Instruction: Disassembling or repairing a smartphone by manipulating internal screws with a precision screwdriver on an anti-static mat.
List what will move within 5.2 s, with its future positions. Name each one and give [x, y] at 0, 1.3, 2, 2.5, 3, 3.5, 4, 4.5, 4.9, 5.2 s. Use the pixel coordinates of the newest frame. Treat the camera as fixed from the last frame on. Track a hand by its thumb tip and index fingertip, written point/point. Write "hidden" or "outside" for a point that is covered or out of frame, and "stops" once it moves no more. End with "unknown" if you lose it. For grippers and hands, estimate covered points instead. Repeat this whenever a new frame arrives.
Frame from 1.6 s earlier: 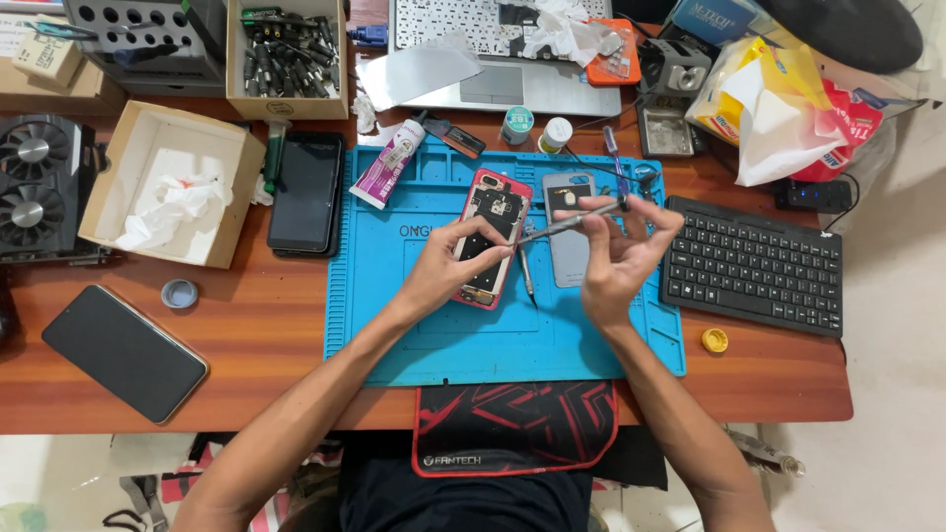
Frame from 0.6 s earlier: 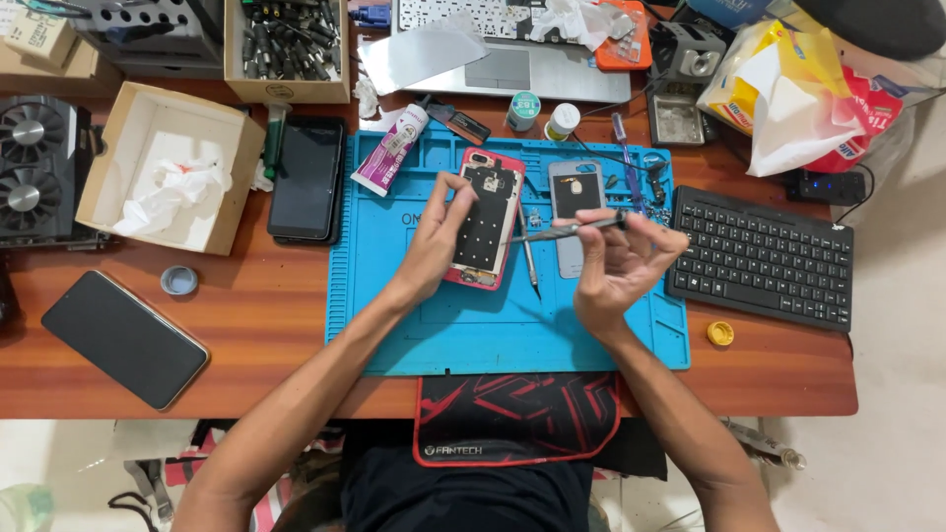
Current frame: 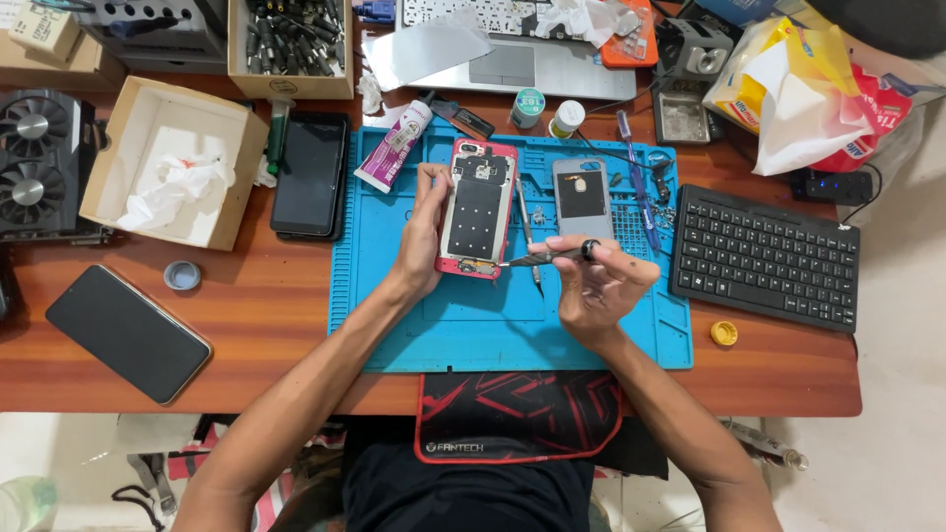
opened red smartphone: [477, 208] [502, 233] [516, 258] [517, 260] [517, 261] [512, 262] [511, 263] [510, 264] [511, 261] [503, 239]
gray precision screwdriver: [551, 256] [583, 240] [592, 223] [575, 230] [570, 229] [554, 232] [551, 238] [548, 237] [565, 227] [624, 197]
left hand: [439, 173]/[448, 188] [471, 189]/[474, 206] [488, 206]/[494, 221] [500, 211]/[508, 224] [508, 217]/[517, 231] [516, 230]/[525, 242] [513, 231]/[522, 243] [511, 234]/[517, 242] [508, 233]/[519, 237] [517, 236]/[516, 237]
right hand: [560, 258]/[597, 250] [600, 252]/[642, 265] [613, 234]/[648, 247] [592, 236]/[625, 243] [586, 235]/[618, 240] [562, 243]/[590, 246] [546, 245]/[589, 253] [542, 245]/[583, 250] [572, 232]/[612, 232] [600, 191]/[615, 162]

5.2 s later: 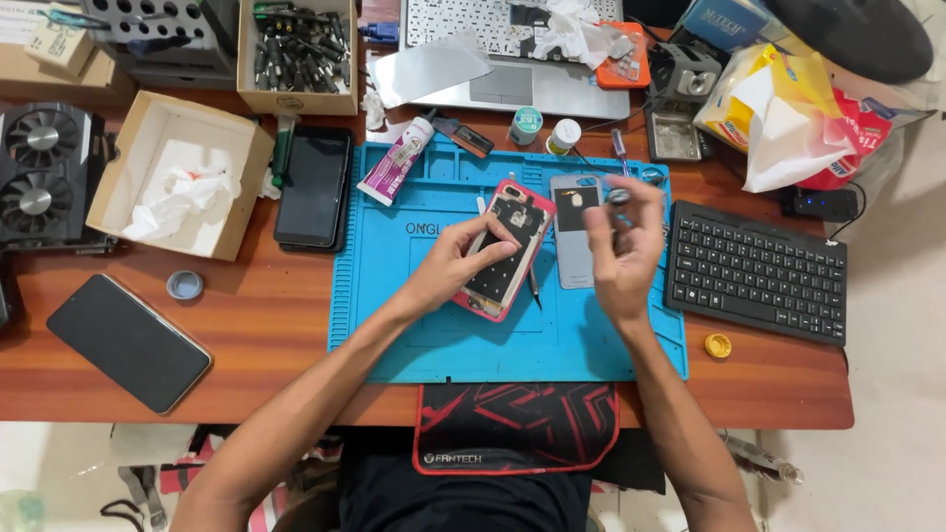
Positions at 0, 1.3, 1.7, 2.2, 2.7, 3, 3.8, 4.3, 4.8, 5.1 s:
gray precision screwdriver: [619, 211] [531, 252] [523, 254] stops
right hand: [597, 206]/[610, 178] [525, 253]/[520, 246] [525, 260]/[527, 250] [521, 258]/[522, 247] [526, 256]/[523, 245] stops

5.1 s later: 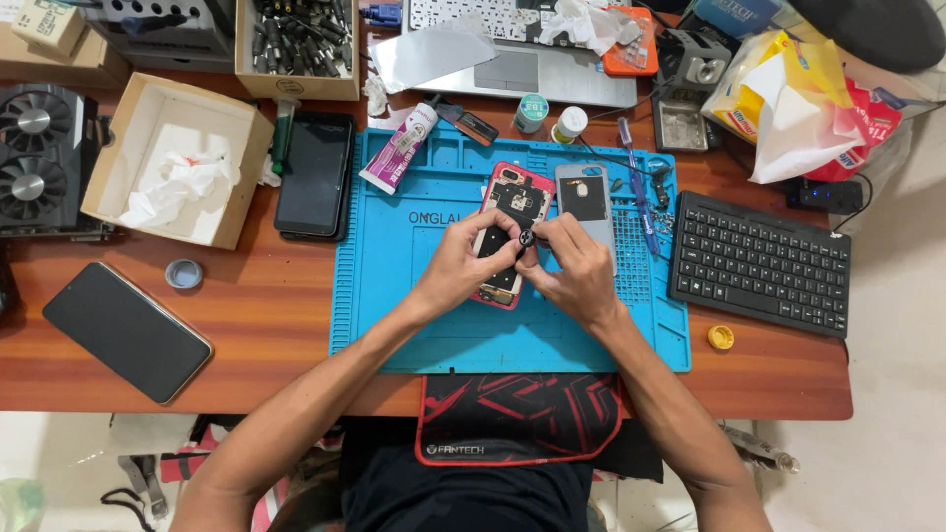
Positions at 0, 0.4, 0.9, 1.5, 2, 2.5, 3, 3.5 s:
opened red smartphone: [510, 236] [509, 235] [521, 254] [520, 256] [518, 256] [513, 249] [504, 238] [501, 228]
gray precision screwdriver: [526, 239] [529, 241] [584, 236] [544, 269] [540, 265] [530, 262] [521, 262] [550, 238]
right hand: [534, 242]/[531, 234] [533, 239]/[532, 233] [570, 224]/[562, 231] [530, 250]/[525, 243] [531, 254]/[531, 245] [526, 250]/[533, 241] [528, 242]/[531, 241] [533, 230]/[534, 226]

